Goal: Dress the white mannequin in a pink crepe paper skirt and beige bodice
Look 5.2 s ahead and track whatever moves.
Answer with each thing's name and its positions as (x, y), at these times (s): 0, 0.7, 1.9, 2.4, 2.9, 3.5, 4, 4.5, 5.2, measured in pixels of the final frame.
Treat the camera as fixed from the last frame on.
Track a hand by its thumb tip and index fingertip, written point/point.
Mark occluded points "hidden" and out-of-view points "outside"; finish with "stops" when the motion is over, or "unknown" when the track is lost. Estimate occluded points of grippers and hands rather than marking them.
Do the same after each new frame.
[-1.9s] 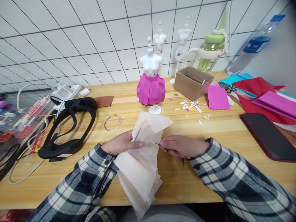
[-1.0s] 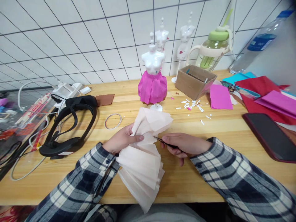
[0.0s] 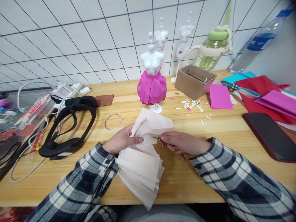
left hand: (146, 141)/(148, 131) (146, 137)/(148, 130) (146, 134)/(146, 126) (145, 133)/(145, 126) (145, 132)/(145, 124) (144, 131)/(144, 122) (144, 131)/(144, 123) (144, 132)/(145, 125) (147, 134)/(148, 127)

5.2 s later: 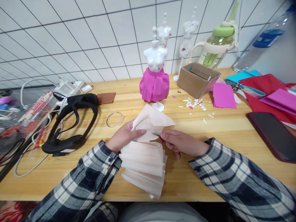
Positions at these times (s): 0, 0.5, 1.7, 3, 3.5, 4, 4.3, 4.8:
black thread snips: (160, 137) (160, 137) (156, 137) (154, 137) stops
right hand: (158, 135)/(162, 143) (158, 135)/(163, 143) (157, 136)/(160, 144) (154, 138)/(156, 145) (154, 137)/(158, 145) (154, 136)/(154, 143) (153, 137)/(161, 146) (153, 137)/(159, 147)

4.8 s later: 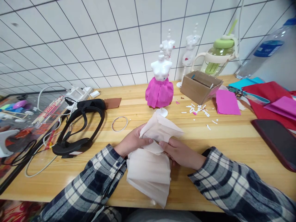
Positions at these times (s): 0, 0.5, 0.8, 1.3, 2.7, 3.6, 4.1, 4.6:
left hand: (155, 141)/(157, 129) (149, 130)/(151, 136) (154, 139)/(154, 134) (154, 140)/(155, 135) (155, 144)/(156, 135) (154, 142)/(157, 137) (155, 144)/(158, 139) (155, 145)/(159, 140)
right hand: (158, 142)/(164, 151) (159, 139)/(160, 148) (159, 140)/(165, 149) (160, 142)/(166, 151) (158, 142)/(158, 149) (158, 143)/(165, 153) (159, 142)/(155, 149) (159, 144)/(155, 150)

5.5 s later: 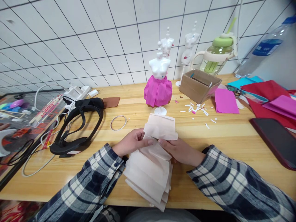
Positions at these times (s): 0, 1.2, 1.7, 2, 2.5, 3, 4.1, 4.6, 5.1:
large beige crepe paper sheet: (149, 166) (150, 167) (150, 166) (149, 166) (150, 169) (151, 169) (152, 172) (152, 172) (153, 175)
left hand: (154, 141)/(157, 136) (155, 144)/(158, 138) (154, 143)/(157, 134) (152, 139)/(156, 131) (154, 143)/(158, 133) (155, 144)/(159, 133) (156, 147)/(161, 134) (156, 147)/(161, 134) (158, 149)/(164, 137)
right hand: (157, 140)/(151, 139) (158, 142)/(152, 142) (158, 141)/(152, 145) (158, 142)/(157, 149) (158, 142)/(151, 137) (157, 143)/(150, 136) (157, 144)/(152, 137) (157, 144)/(150, 139) (157, 145)/(152, 144)

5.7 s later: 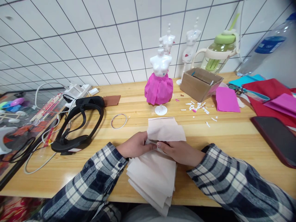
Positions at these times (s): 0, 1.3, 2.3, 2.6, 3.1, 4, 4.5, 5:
large beige crepe paper sheet: (154, 173) (156, 171) (129, 98) (133, 96) stops
small beige crepe paper strip: hidden (159, 125) (154, 129) (158, 123) (160, 134) (164, 130) stops
black thread snips: (155, 142) (179, 126) (162, 140) (167, 133) (168, 129) (185, 116) (182, 122) (173, 121)
left hand: (158, 148)/(165, 136) (153, 144)/(165, 146) (119, 102)/(110, 93) (154, 139)/(158, 127) (160, 150)/(165, 146) (146, 143)/(153, 135) (145, 137)/(153, 134) (142, 139)/(153, 135)
right hand: (157, 143)/(154, 141) (174, 130)/(170, 125) (163, 145)/(159, 133) (169, 136)/(163, 134) (169, 135)/(168, 127) (185, 123)/(181, 116) (183, 125)/(180, 121) (173, 123)/(171, 118)

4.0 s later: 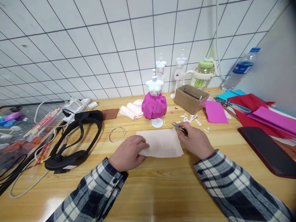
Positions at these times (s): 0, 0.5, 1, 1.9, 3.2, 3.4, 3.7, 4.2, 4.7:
small beige crepe paper strip: (161, 143) (163, 143) (162, 143) (158, 138) stops
black thread snips: (180, 128) (178, 134) (169, 133) (168, 133) (169, 133) (169, 133) (172, 133) stops
left hand: (144, 156)/(151, 148) (143, 151)/(151, 147) (140, 153)/(151, 148) (142, 144)/(142, 145) (165, 170)/(164, 145) stops
right hand: (180, 135)/(177, 128) (179, 137)/(176, 133) (170, 135)/(167, 131) (173, 144)/(171, 144) (173, 139)/(174, 140) (173, 139)/(173, 138) (162, 158)/(158, 142) (177, 153)/(174, 139) (177, 144)/(174, 134)

